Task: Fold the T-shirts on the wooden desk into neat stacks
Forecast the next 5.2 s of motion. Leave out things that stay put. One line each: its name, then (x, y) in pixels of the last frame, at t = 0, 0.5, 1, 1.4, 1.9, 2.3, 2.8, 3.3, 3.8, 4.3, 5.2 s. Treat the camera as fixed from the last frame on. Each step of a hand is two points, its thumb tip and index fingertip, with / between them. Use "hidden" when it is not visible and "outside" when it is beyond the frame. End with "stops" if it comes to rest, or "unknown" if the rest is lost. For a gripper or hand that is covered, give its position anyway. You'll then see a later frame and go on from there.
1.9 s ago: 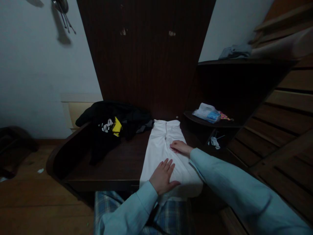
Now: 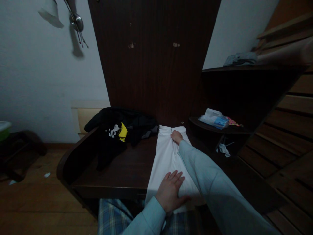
white garment: (172, 163) (172, 163) (172, 162) (171, 165) (172, 165) (172, 164) (173, 165) (174, 166) (176, 170) (176, 179) (176, 176)
left hand: (190, 202)/(186, 178) (188, 197)/(184, 175) (164, 150)/(164, 144) (160, 150)/(160, 145) (160, 150)/(160, 145) (159, 149)/(160, 145) (159, 149)/(160, 145) (173, 159)/(175, 156) (181, 183)/(178, 168) (177, 165)/(179, 160) (181, 171)/(180, 161)
right hand: (172, 136)/(172, 135) (170, 142)/(173, 139) (172, 148)/(168, 147) (172, 148)/(168, 147) (172, 148)/(171, 149) (176, 146)/(174, 145) (172, 155)/(170, 148) (177, 154)/(177, 153) (174, 160)/(172, 153) (174, 178)/(172, 172) (162, 134)/(161, 134)

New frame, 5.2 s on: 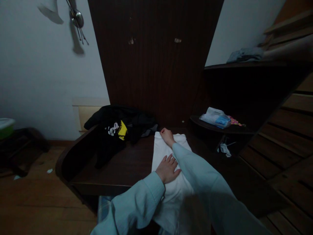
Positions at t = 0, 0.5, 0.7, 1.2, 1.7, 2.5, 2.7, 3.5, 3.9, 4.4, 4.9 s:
white garment: (175, 176) (175, 179) (176, 179) (177, 180) (176, 179) (177, 171) (177, 169) (176, 165) (174, 161) stops
right hand: (162, 134)/(161, 134) (163, 135)/(161, 134) (166, 145)/(165, 140) (164, 144)/(163, 139) (172, 139)/(178, 136) (176, 144)/(177, 137) (171, 153)/(170, 147) (163, 151)/(170, 143) (163, 144)/(170, 137) (173, 149)/(172, 144) (178, 157)/(176, 148)

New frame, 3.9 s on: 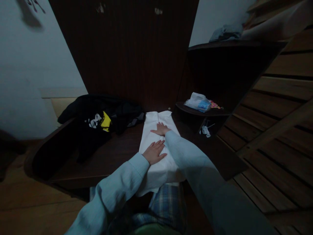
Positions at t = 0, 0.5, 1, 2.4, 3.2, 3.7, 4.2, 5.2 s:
left hand: (166, 155)/(165, 146) (166, 151)/(166, 142) (161, 138)/(161, 131) (139, 146)/(138, 144) (138, 143)/(139, 143) (136, 142)/(136, 144) (137, 144)/(136, 144) (138, 144)/(138, 143)
right hand: (150, 131)/(157, 124) (159, 135)/(158, 130) (163, 142)/(162, 134) (177, 140)/(179, 142) (177, 141)/(179, 144) (178, 140)/(180, 144) (176, 141)/(181, 145) (177, 141)/(180, 142)

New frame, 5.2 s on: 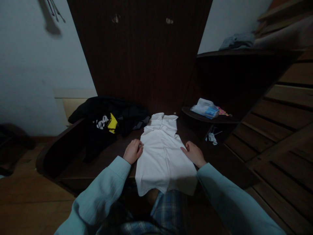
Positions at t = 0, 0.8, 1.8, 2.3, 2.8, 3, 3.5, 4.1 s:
white garment: (163, 148) (163, 148) (161, 146) (161, 146) (162, 151) (161, 151) (163, 157) (167, 150)
left hand: (143, 148)/(143, 146) (145, 161)/(147, 151) (143, 160)/(147, 156) (139, 185)/(146, 168) (137, 191)/(146, 186) (137, 188)/(145, 180) (135, 191)/(139, 190) (144, 140)/(143, 142)
right hand: (182, 147)/(185, 149) (159, 163)/(159, 149) (152, 144)/(155, 135) (178, 195)/(172, 168) (191, 193)/(180, 180) (195, 184)/(184, 178) (206, 201)/(195, 190) (191, 148)/(189, 147)

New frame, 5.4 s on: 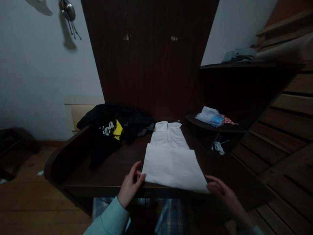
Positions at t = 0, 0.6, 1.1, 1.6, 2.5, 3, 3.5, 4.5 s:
white garment: (170, 156) (171, 157) (170, 157) (171, 157) (171, 157) (171, 161) (176, 178) (172, 154)
left hand: (144, 174)/(141, 162) (143, 174)/(146, 170) (143, 174)/(146, 171) (142, 175)/(144, 175) (153, 190)/(153, 169) (142, 191)/(155, 177) (149, 210)/(156, 216) (152, 145)/(154, 140)
right hand: (208, 185)/(205, 177) (207, 187)/(205, 182) (208, 186)/(208, 184) (209, 189)/(209, 185) (204, 194)/(192, 176) (211, 201)/(195, 185) (244, 221)/(230, 214) (190, 147)/(189, 144)

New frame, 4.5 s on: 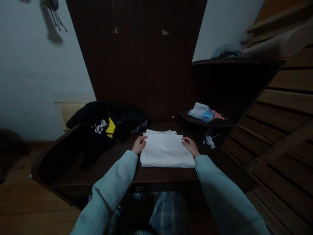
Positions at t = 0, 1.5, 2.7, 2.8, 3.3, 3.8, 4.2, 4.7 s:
left hand: (145, 141)/(148, 137) (142, 155)/(143, 150) (146, 160)/(142, 161) (146, 159)/(141, 161) (145, 158)/(140, 160) (145, 156)/(146, 150) (144, 154)/(143, 159) (144, 156)/(142, 162)
right hand: (182, 142)/(181, 140) (192, 156)/(189, 154) (190, 157)/(192, 163) (191, 156)/(193, 162) (191, 156)/(194, 162) (192, 155)/(191, 153) (191, 156)/(190, 159) (189, 158)/(189, 161)

